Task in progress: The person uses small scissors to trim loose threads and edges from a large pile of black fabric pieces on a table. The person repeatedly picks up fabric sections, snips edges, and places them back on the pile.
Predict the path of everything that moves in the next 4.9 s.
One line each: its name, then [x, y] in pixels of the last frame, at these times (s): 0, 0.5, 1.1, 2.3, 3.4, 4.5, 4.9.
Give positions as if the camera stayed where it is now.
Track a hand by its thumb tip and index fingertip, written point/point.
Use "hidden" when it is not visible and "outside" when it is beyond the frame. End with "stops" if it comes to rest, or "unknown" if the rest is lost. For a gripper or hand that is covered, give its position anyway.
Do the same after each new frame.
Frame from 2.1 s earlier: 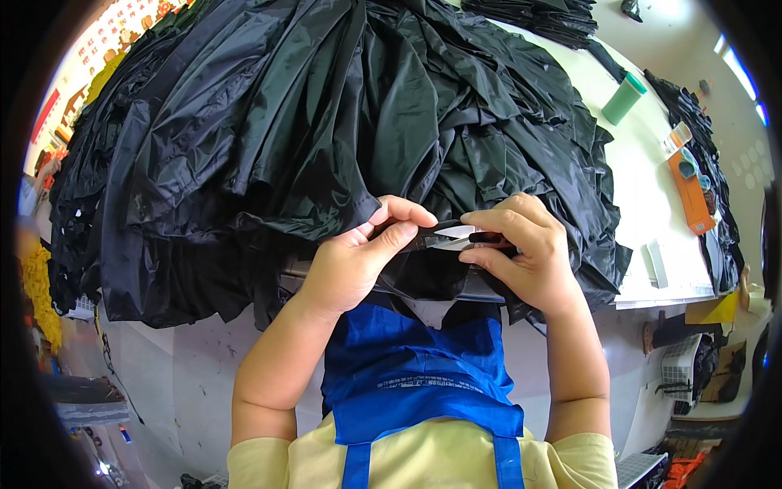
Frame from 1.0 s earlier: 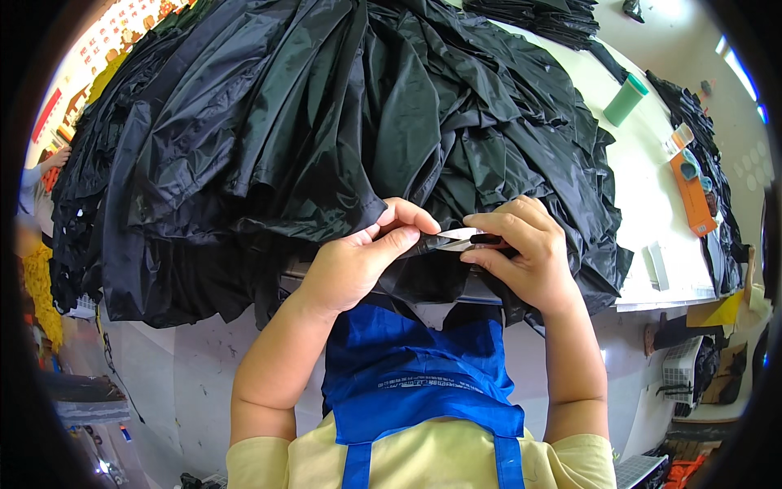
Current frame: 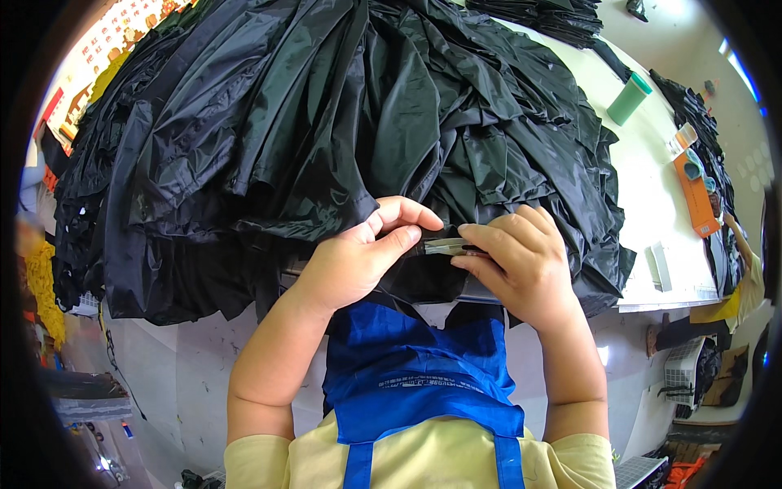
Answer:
small thread snips: [457, 247] [469, 240] [481, 234] [451, 246] [562, 283] [481, 350] [469, 334]
black nylon garment: hidden hidden hidden hidden [506, 260] [438, 285] [434, 288]
left hand: [418, 236]/[435, 227] [428, 263]/[434, 238] [424, 238]/[417, 236] [411, 236]/[410, 223] [487, 294]/[499, 279] [358, 277]/[400, 260] [356, 277]/[419, 267]
right hand: [466, 260]/[473, 235] [469, 259]/[476, 230] [479, 255]/[485, 221] [470, 258]/[473, 229] [562, 287]/[556, 256] [459, 350]/[480, 313] [465, 346]/[483, 323]

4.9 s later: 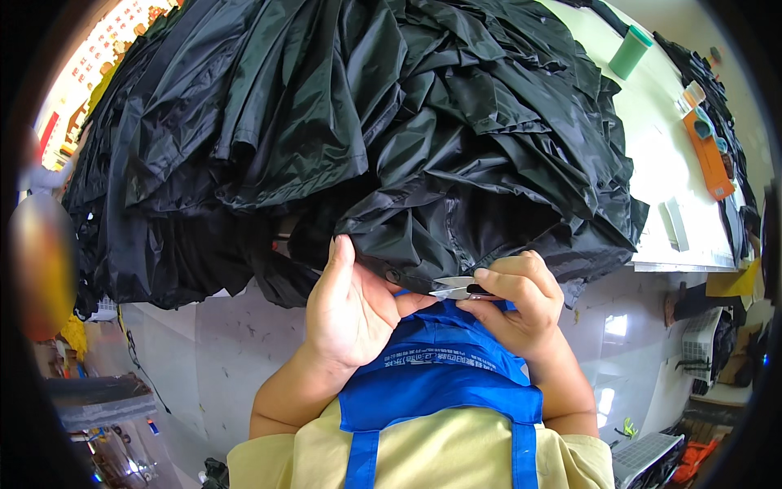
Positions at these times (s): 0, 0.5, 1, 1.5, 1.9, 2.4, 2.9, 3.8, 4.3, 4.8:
small thread snips: [466, 289] [471, 287] [483, 308] [488, 280] [501, 279] [510, 274] [513, 274] [519, 275] [534, 263] [506, 250]
black nylon garment: [422, 238] [426, 242] [462, 239] [467, 244] [470, 245] [470, 244] [481, 245] [474, 245] [508, 230] [493, 219]
left hand: [338, 231]/[405, 216] [350, 245]/[373, 210] [431, 264]/[420, 223] [428, 282]/[415, 254] [425, 283]/[410, 251] [427, 287]/[415, 254] [425, 290]/[430, 258] [426, 295]/[419, 255] [465, 268]/[445, 269] [450, 212]/[445, 239]
right hand: [463, 303]/[479, 276] [474, 286]/[477, 266] [483, 298]/[485, 270] [481, 298]/[501, 254] [479, 295]/[500, 258] [486, 293]/[508, 255] [497, 286]/[507, 285] [490, 298]/[519, 258] [525, 266]/[521, 250] [495, 273]/[521, 233]

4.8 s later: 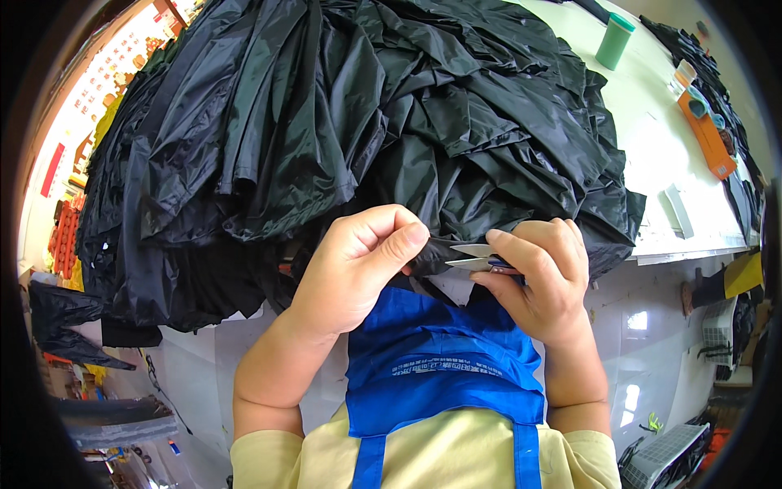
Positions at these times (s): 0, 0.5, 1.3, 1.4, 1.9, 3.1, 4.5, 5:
small thread snips: [485, 258] [461, 258] [549, 246] [529, 257] [540, 171] [446, 223] [599, 223] [556, 257]
black nylon garment: [450, 232] [448, 229] [392, 229] [393, 282] [393, 282] hidden hidden hidden
black nylon garment: hidden hidden [511, 205] [508, 199] [433, 170] [382, 202] [411, 216] hidden
black nylon garment: hidden hidden hidden hidden hidden hidden [531, 167] [485, 221]
left hand: [424, 228]/[424, 253] [429, 232]/[427, 258] [396, 301]/[399, 274] [465, 209]/[471, 157] [355, 197]/[350, 200] [389, 224]/[398, 200] [506, 325]/[509, 287] [416, 260]/[417, 250]
right hand: [478, 281]/[496, 241] [469, 280]/[484, 244] [547, 243]/[544, 223] [530, 253]/[525, 240] [530, 178]/[525, 153] [451, 242]/[462, 212] [596, 230]/[591, 202] [548, 245]/[555, 213]

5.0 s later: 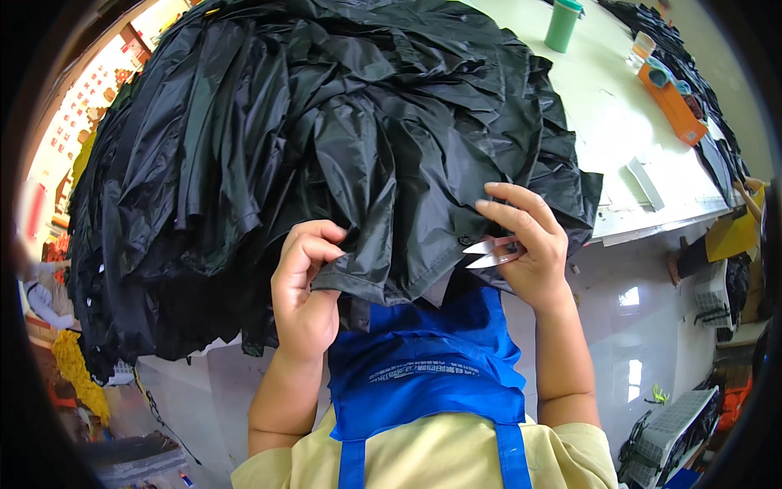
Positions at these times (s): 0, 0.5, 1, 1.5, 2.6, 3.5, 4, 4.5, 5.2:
small thread snips: [495, 252] [495, 210] [494, 224] [380, 353] [393, 262] [459, 274] [535, 239] [487, 304] [497, 162]
black nylon garment: [409, 226] [393, 235] [385, 238] [382, 235] [377, 242] [386, 254] [318, 221] hidden hidden
black nylon garment: hidden hidden hidden hidden hidden hidden [474, 179] [427, 203] [402, 192]
left hand: [346, 272]/[344, 263] [337, 273]/[325, 254] [326, 257]/[297, 282] [328, 256]/[296, 287] [329, 251]/[306, 275] [346, 305]/[323, 318] [447, 285]/[447, 236] [375, 229]/[375, 215] [328, 281]/[347, 243]
right hand: [487, 241]/[484, 208] [459, 210]/[466, 217] [449, 224]/[455, 206] [378, 324]/[372, 302] [403, 274]/[407, 246] [440, 292]/[470, 239] [520, 231]/[517, 207] [461, 299]/[450, 273] [456, 175]/[474, 149]

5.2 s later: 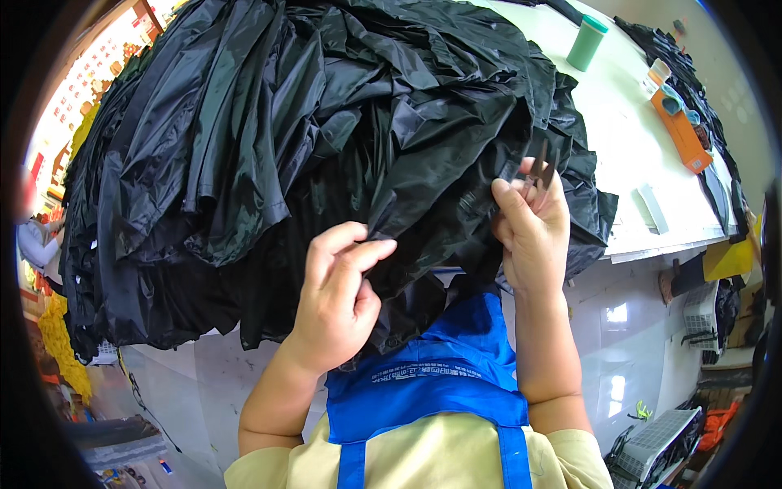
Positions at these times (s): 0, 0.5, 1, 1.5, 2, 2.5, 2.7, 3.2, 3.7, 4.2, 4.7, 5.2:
small thread snips: [538, 177] [514, 249] [548, 275] [469, 325] [510, 276] [509, 267] [510, 268] [490, 298] [481, 290] [461, 291] [461, 290] [592, 285]
black nylon garment: [440, 196] [408, 205] [470, 193] [468, 192] [445, 201] [447, 224] [438, 225] [433, 228] [428, 228] [426, 230] [430, 229] [351, 216]
left hand: [354, 282]/[384, 243] [318, 287]/[311, 239] [487, 279]/[505, 250] [419, 234]/[434, 236] [381, 253]/[396, 236] [418, 280]/[408, 254] [409, 281]/[389, 253] [415, 296]/[378, 266] [404, 299]/[377, 262] [407, 296]/[375, 265] [407, 294]/[373, 263] [313, 309]/[302, 302]
right hand: [498, 185]/[515, 161] [466, 266]/[485, 232] [525, 271]/[520, 250] [466, 304]/[466, 281] [481, 274]/[492, 265] [475, 282]/[493, 303] [476, 279]/[489, 287] [454, 292]/[456, 285] [473, 308]/[488, 283] [454, 311]/[470, 283] [463, 302]/[478, 275] [580, 279]/[575, 270]

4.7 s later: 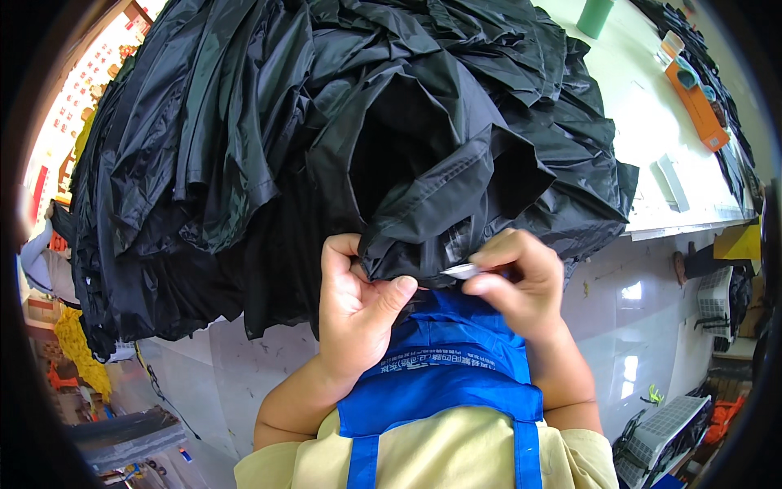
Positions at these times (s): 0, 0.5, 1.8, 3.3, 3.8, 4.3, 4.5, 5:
small thread snips: [470, 270] [612, 265] [517, 370] [540, 324] [517, 340] [602, 232] [614, 253] [611, 261]
black nylon garment: [434, 202] [350, 192] [426, 187] [426, 187] hidden hidden hidden hidden
black nylon garment: hidden [537, 200] [556, 250] [580, 220] [550, 218] [517, 276] [535, 265] [569, 261]
left hand: [410, 276]/[372, 242] [312, 293]/[299, 286] [508, 244]/[523, 225] [585, 245]/[598, 192] [518, 197]/[523, 184] [570, 192]/[641, 178] [557, 218]/[594, 206] [580, 206]/[563, 186]
right hand: [473, 284]/[489, 254] [600, 258]/[595, 248] [517, 339]/[516, 329] [545, 306]/[554, 292] [510, 321]/[523, 310] [565, 229]/[587, 208] [578, 251]/[606, 236] [594, 266]/[621, 249]

